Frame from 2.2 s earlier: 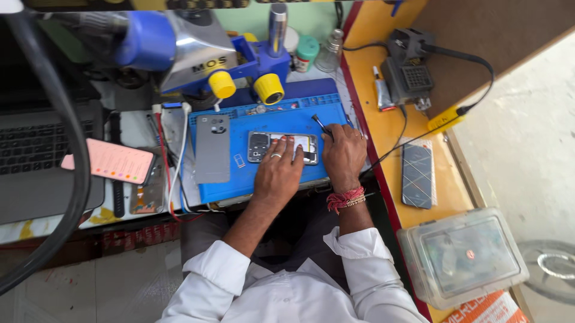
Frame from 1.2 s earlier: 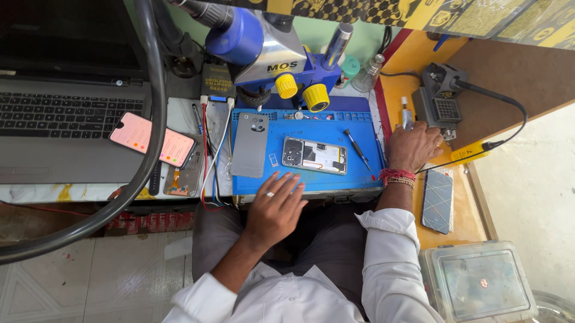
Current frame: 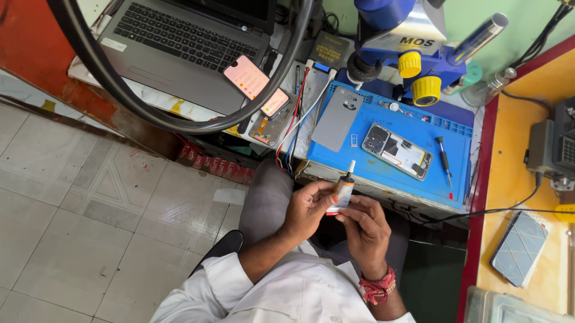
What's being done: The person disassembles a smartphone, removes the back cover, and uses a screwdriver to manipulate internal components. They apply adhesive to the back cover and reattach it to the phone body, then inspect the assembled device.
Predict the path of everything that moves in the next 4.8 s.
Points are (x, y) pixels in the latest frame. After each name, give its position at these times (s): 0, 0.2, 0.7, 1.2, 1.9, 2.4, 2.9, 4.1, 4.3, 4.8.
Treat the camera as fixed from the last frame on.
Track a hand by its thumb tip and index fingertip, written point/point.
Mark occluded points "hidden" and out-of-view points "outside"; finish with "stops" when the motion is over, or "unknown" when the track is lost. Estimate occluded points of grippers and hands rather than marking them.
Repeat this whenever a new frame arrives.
small glue tube: (341, 195) (342, 195) (354, 196) (361, 198) (368, 218) (379, 212) (382, 211) (390, 216) (395, 220) (397, 216)
phone back cover, grey inside and mint green outside: (337, 118) (337, 118) (337, 118) (337, 118) (337, 118) (337, 118) (337, 118) (340, 118) (335, 118) (329, 148)
small white glue cap: (351, 166) (351, 171) (377, 181) (361, 176) (345, 204) (361, 198) hidden (407, 129) stops
left hand: (335, 198)/(338, 187) (333, 202)/(338, 188) (338, 209)/(339, 198) (354, 206)/(352, 202) (352, 210)/(340, 203) (364, 210)/(362, 194) (367, 173)/(364, 174) (351, 132)/(321, 96) (343, 127)/(318, 105) (332, 144)/(338, 131)
right hand: (339, 214)/(343, 208) (336, 216)/(339, 207) (343, 207)/(345, 205) (358, 211)/(356, 193) (364, 223)/(358, 220) (374, 217)/(367, 212) (384, 219)/(376, 212) (395, 222)/(385, 213) (399, 227)/(391, 218) (399, 225)/(396, 215)

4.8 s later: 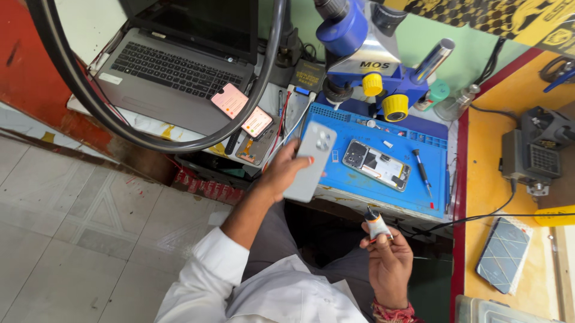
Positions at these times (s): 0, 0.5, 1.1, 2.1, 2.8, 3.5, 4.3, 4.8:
small glue tube: (377, 226) (360, 195) (344, 192) (375, 149) (357, 156) (355, 152) (359, 141) (361, 137)
phone back cover, grey inside and mint green outside: (309, 162) (318, 205) (319, 207) (339, 216) (343, 205) stops
left hand: (312, 158)/(318, 146) (304, 183)/(337, 188) (309, 188)/(338, 196) (342, 234)/(351, 200) (352, 223)/(353, 192) (351, 221)/(356, 190) (350, 219)/(354, 191) (349, 216)/(356, 183)
right hand: (382, 236)/(379, 226) (370, 203)/(372, 194) (356, 197)/(358, 191) (387, 148)/(383, 141) (368, 154)/(367, 148) (367, 149)/(363, 145) (369, 139)/(368, 136) (374, 134)/(371, 131)

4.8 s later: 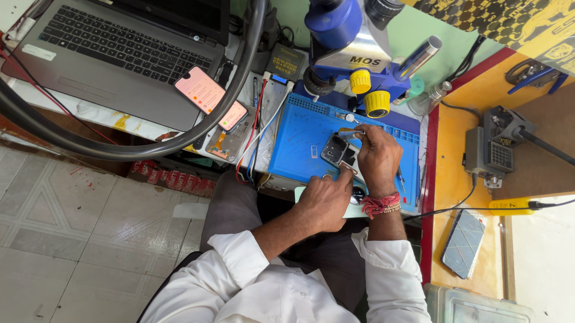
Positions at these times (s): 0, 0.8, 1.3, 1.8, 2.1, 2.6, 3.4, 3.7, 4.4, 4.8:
small glue tube: (349, 134) (366, 140) (374, 146) (382, 153) (388, 158) (400, 167) (401, 180) (397, 187) (392, 193) (366, 164)
phone back cover, grey inside and mint green outside: (332, 202) (337, 198) (339, 198) (339, 199) (339, 199) (340, 200) (340, 199) (340, 198) (339, 199) (317, 211)
left hand: (335, 215)/(342, 181) (346, 214)/(341, 179) (349, 215)/(343, 178) (350, 214)/(344, 175) (350, 215)/(343, 176) (351, 213)/(347, 174) (352, 214)/(347, 172) (352, 215)/(345, 173) (350, 216)/(346, 170) (325, 227)/(328, 182)
right hand: (363, 131)/(360, 128) (377, 138)/(376, 136) (388, 145)/(385, 141) (395, 150)/(394, 148) (401, 156)/(399, 154) (412, 168)/(410, 165) (415, 184)/(411, 179) (411, 191)/(408, 184) (405, 194)/(404, 191) (378, 164)/(377, 160)

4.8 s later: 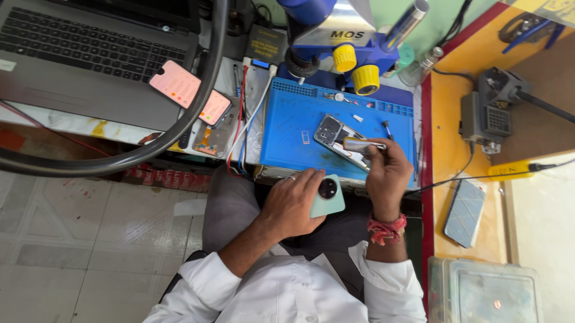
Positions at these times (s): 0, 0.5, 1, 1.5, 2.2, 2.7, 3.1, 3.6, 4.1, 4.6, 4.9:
small glue tube: (359, 145) (340, 140) (337, 141) (343, 146) (361, 154) (377, 162) (389, 167) (404, 165) (442, 168) (417, 141) (406, 128)
phone back cover, grey inside and mint green outside: (313, 199) (266, 157) (314, 129) (320, 129) (323, 129) (325, 127) (324, 128) (325, 131) (300, 192) (283, 210) (284, 213)
left hand: (323, 214)/(321, 169) (286, 170)/(278, 135) (337, 129)/(331, 124) (333, 134)/(323, 120) (332, 134)/(325, 119) (333, 134)/(326, 117) (333, 134)/(327, 115) (336, 140)/(330, 119) (311, 212)/(312, 167) (299, 236)/(296, 198) (297, 238)/(299, 200)
right hand: (371, 145)/(370, 140) (352, 138)/(352, 134) (349, 138)/(350, 134) (354, 143)/(353, 139) (372, 150)/(370, 149) (392, 161)/(387, 157) (406, 168)/(400, 163) (418, 168)/(416, 165) (456, 175)/(461, 165) (427, 142)/(428, 135) (417, 128)/(416, 122)

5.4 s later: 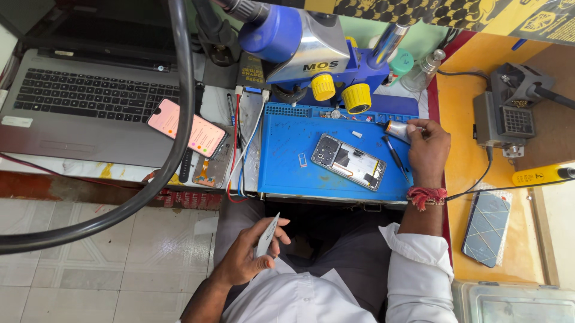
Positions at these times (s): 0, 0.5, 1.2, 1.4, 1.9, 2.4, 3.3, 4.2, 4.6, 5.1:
small glue tube: (399, 130) (368, 138) (325, 143) (325, 142) (326, 139) (332, 133) (337, 131) (356, 143) (402, 137) (388, 136)
phone back cover, grey inside and mint green outside: (266, 240) (271, 239) (265, 241) (263, 241) (264, 241) (263, 241) (264, 243) (269, 246) (271, 248) (281, 255)
left hand: (270, 267)/(286, 221) (278, 269)/(290, 223) (271, 270)/(283, 224) (269, 269)/(281, 223) (272, 270)/(282, 223) (271, 270)/(283, 222) (271, 271)/(283, 224) (276, 276)/(288, 227) (277, 277)/(291, 231) (283, 248)/(297, 231)
right hand: (411, 128)/(412, 125) (379, 134)/(385, 117) (333, 139)/(333, 131) (334, 138)/(334, 131) (335, 136)/(335, 130) (343, 130)/(341, 123) (346, 129)/(345, 122) (366, 140)/(365, 134) (413, 136)/(418, 126) (398, 134)/(403, 122)

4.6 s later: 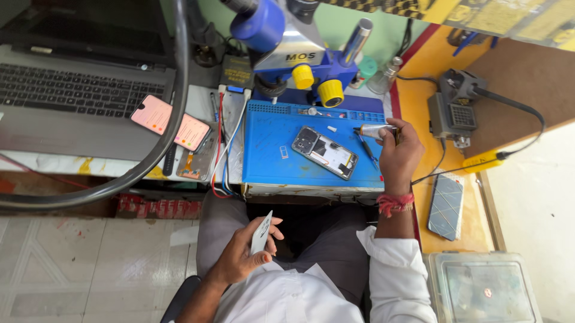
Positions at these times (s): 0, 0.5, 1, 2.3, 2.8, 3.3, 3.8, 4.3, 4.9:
small glue tube: (375, 131) (363, 131) (346, 132) (362, 141) (379, 148) (318, 187) (286, 188) (293, 188) (298, 194)
phone back cover, grey inside and mint green outside: (261, 236) (270, 245) (270, 243) (268, 242) (267, 243) (300, 223) (295, 214) (302, 210) (302, 220)
small white glue cap: (332, 128) (332, 128) (332, 128) (332, 128) (332, 128) (332, 128) (332, 128) (334, 131) (315, 178)
left hand: (269, 260)/(278, 221) (272, 237)/(284, 222) (274, 236)/(284, 220) (271, 237)/(282, 220) (270, 237)/(281, 223) (307, 225)/(309, 205) (300, 217)/(301, 208) (308, 215)/(312, 200) (307, 225)/(309, 214)
right hand: (384, 130)/(388, 121) (371, 129)/(375, 118) (352, 129)/(353, 119) (368, 138)/(369, 130) (388, 144)/(389, 136) (325, 183)/(318, 180) (347, 137)/(347, 135) (333, 130)/(334, 124) (315, 176)/(313, 168)

